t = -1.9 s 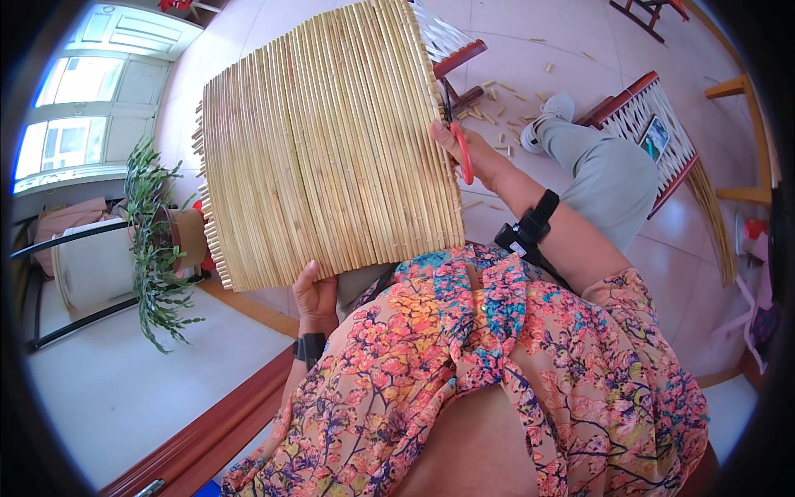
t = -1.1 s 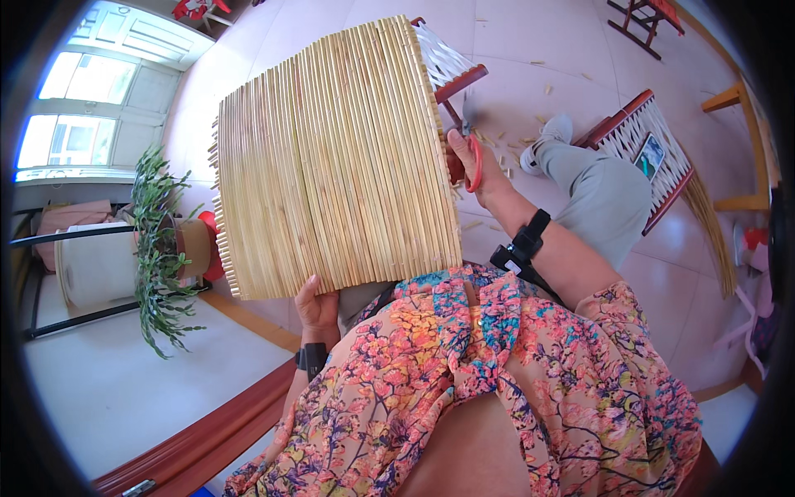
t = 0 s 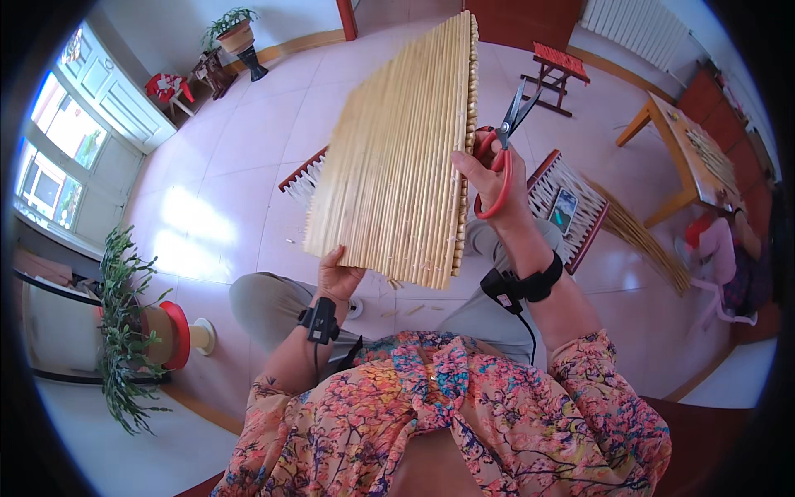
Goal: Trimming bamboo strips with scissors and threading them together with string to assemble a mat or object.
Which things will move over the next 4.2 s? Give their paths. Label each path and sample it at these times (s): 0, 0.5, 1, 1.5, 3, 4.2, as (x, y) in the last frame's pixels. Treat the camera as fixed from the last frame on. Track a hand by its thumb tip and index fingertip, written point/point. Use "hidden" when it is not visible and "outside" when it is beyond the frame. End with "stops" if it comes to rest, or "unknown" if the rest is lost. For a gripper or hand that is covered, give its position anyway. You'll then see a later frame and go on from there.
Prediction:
bamboo strip mat: (397, 168) (395, 164) (386, 131) (315, 131) (326, 132) (328, 128)
red-handled scissors: (501, 149) (473, 128) (438, 116) (435, 103) (412, 15) (453, 14)
left hand: (343, 244)/(356, 228) (336, 250)/(353, 251) (376, 210)/(354, 167) (272, 183)/(263, 166) (274, 194)/(264, 170) (270, 197)/(258, 175)
right hand: (457, 153)/(467, 142) (425, 129)/(440, 125) (392, 116)/(413, 113) (410, 109)/(435, 105) (406, 14)/(423, 14) (449, 11)/(468, 14)

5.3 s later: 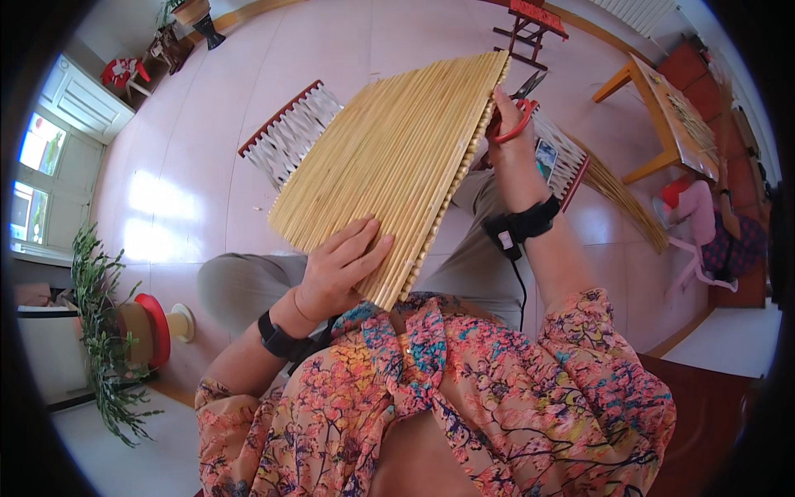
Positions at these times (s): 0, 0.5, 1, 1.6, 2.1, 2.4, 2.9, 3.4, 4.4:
bamboo strip mat: (388, 171) (392, 175) (409, 158) (303, 135) (282, 154) (280, 160) (287, 162) (281, 164) (268, 153)
red-handled scissors: (514, 109) (513, 118) (548, 101) (473, 109) (441, 148) (430, 142) (429, 141) (433, 133) (432, 168)
left hand: (377, 263)/(392, 230) (383, 279)/(403, 237) (312, 238)/(334, 248) (279, 217)/(270, 194) (263, 233)/(254, 211) (266, 238)/(257, 216) (266, 241)/(253, 217) (270, 247)/(258, 221) (242, 227)/(233, 212)
right hand: (501, 85)/(488, 83) (486, 100)/(484, 98) (519, 89)/(518, 79) (455, 97)/(445, 98) (416, 150)/(416, 142) (400, 140)/(411, 137) (413, 132)/(410, 142) (417, 126)/(415, 121) (416, 163)/(428, 175)

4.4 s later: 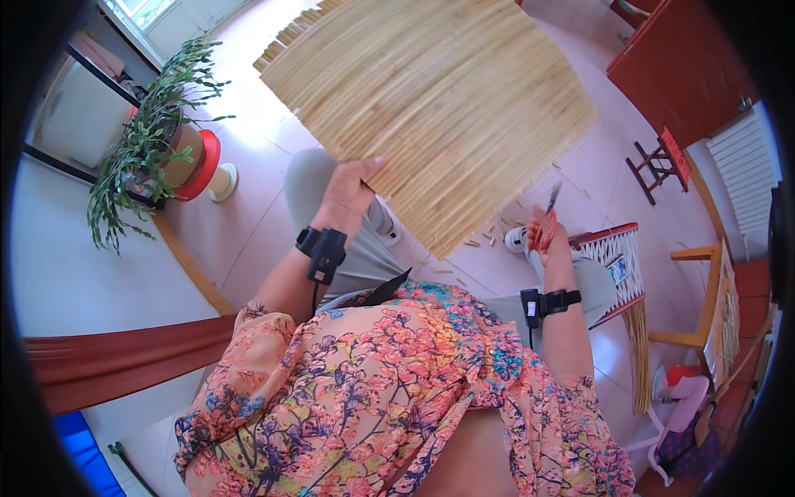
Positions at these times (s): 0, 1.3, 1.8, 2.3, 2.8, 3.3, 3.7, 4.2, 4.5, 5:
bamboo strip mat: (435, 109) (389, 70) (368, 81) (404, 131) (440, 129) (457, 102) (465, 103) (475, 99) (468, 88) (470, 86)
red-handled scissors: (547, 219) (645, 261) (592, 319) (603, 305) stops
white string with needle: hidden hidden hidden hidden hidden (509, 141) (509, 141) (509, 141) (525, 132) (579, 165)
left hand: (368, 149)/(365, 131) (304, 130)/(307, 112) (287, 121)/(294, 113) (370, 149)/(369, 130) (414, 123)/(419, 114) (405, 95)/(413, 78) (449, 34)/outside (498, 50)/(496, 27) (495, 47)/(493, 23) (499, 44)/(499, 15)
right hand: (527, 206)/(528, 221) (642, 262)/(641, 270) (595, 318)/(598, 325) (632, 277)/(648, 273) (514, 204)/(511, 175) (564, 150)/(573, 125) (574, 133)/(580, 107) (554, 160)/(558, 154) (472, 178)/(480, 153) (548, 247)/(537, 252)

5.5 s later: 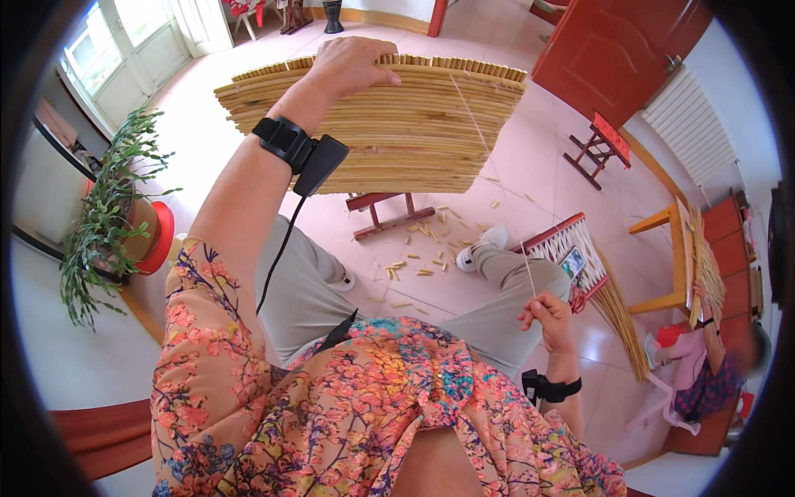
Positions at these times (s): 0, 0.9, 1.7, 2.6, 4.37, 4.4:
bamboo strip mat: (379, 124) (366, 169) (385, 117) (373, 114) (383, 131) (379, 132)
white string with needle: (499, 180) hidden (565, 227) (498, 127) stops
left hand: (398, 76)/(392, 49) (398, 88)/(393, 64) (325, 66)/(321, 46) (300, 56)/(298, 37) (373, 98)/(387, 51) (377, 99)/(390, 53)
right hand: (535, 301)/(531, 306) (569, 308)/(561, 308) (564, 307)/(557, 308) (565, 302)/(570, 299) (584, 284)/(582, 283) (586, 278)/(584, 276)

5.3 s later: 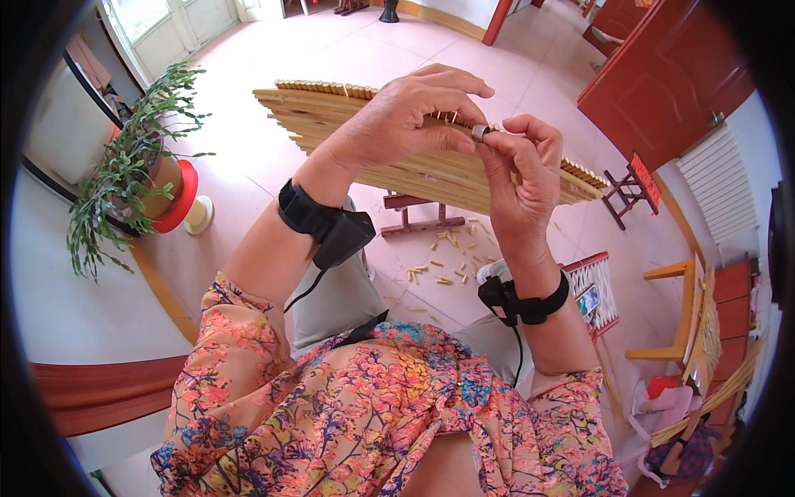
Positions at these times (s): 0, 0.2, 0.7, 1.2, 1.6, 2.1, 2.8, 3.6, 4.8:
bamboo strip mat: (429, 159) (427, 157) (423, 155) (418, 156) (411, 155) (411, 157) (407, 157) (435, 149) (421, 122)
white string with needle: (526, 182) (526, 182) (526, 182) (526, 182) (526, 182) (526, 182) (526, 182) (514, 205) (540, 166)
metal ring thimble: (479, 132) (481, 127) (475, 125) (458, 121) (447, 132) (442, 132) (440, 132) hidden hidden
left hand: (475, 142)/(477, 120) (473, 133)/(469, 116) (469, 129)/(463, 118) (458, 137)/(452, 119) (437, 151)/(440, 133) (432, 152)/(441, 134) (439, 144)/(423, 127) (446, 124)/(469, 90) (437, 75)/(439, 51)
right hand: (483, 144)/(486, 137) (489, 145)/(495, 134) (468, 178)/(460, 157) (455, 193)/(435, 169) (442, 204)/(427, 169) (431, 207)/(408, 176) (434, 195)/(432, 176) (485, 304)/(489, 284) (599, 323)/(596, 326)

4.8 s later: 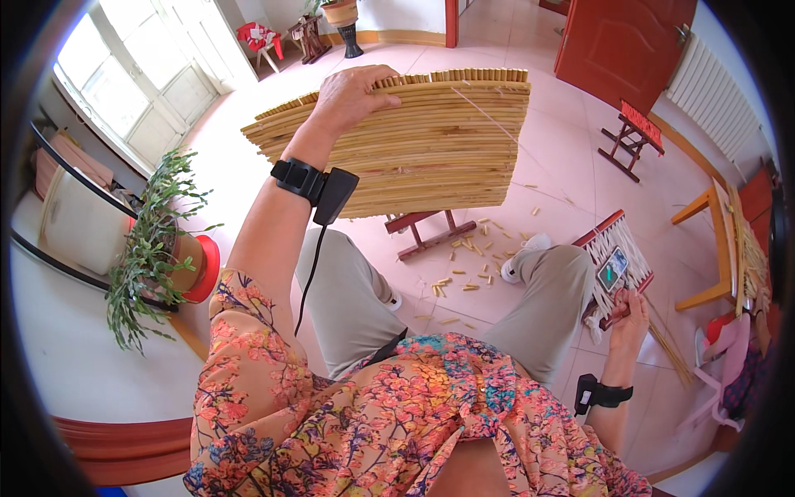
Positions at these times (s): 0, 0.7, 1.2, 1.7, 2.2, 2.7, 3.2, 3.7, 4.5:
bamboo strip mat: (400, 147) (396, 143) (400, 141) (403, 154) (409, 216) (395, 227) (412, 213) (412, 162) (396, 146)
white string with needle: (528, 152) (482, 185) (461, 167) (459, 169) (464, 252) (444, 276) (455, 264) (455, 184) (449, 168)
left hand: (400, 99)/(395, 76) (408, 99)/(391, 83) (411, 95)/(381, 88) (422, 122)/(393, 111) (408, 226)/(395, 211) (416, 269)/(431, 250) (432, 226)/(446, 211) (438, 125)/(439, 109) (442, 99)/(442, 80)
right hand: (634, 287)/(631, 291) (573, 195)/(574, 202) (483, 117)/(475, 128) (478, 139)/(471, 138) (496, 242)/(489, 225) (490, 279)/(485, 271) (480, 251)/(477, 236) (481, 179)/(478, 177) (461, 132)/(454, 137)

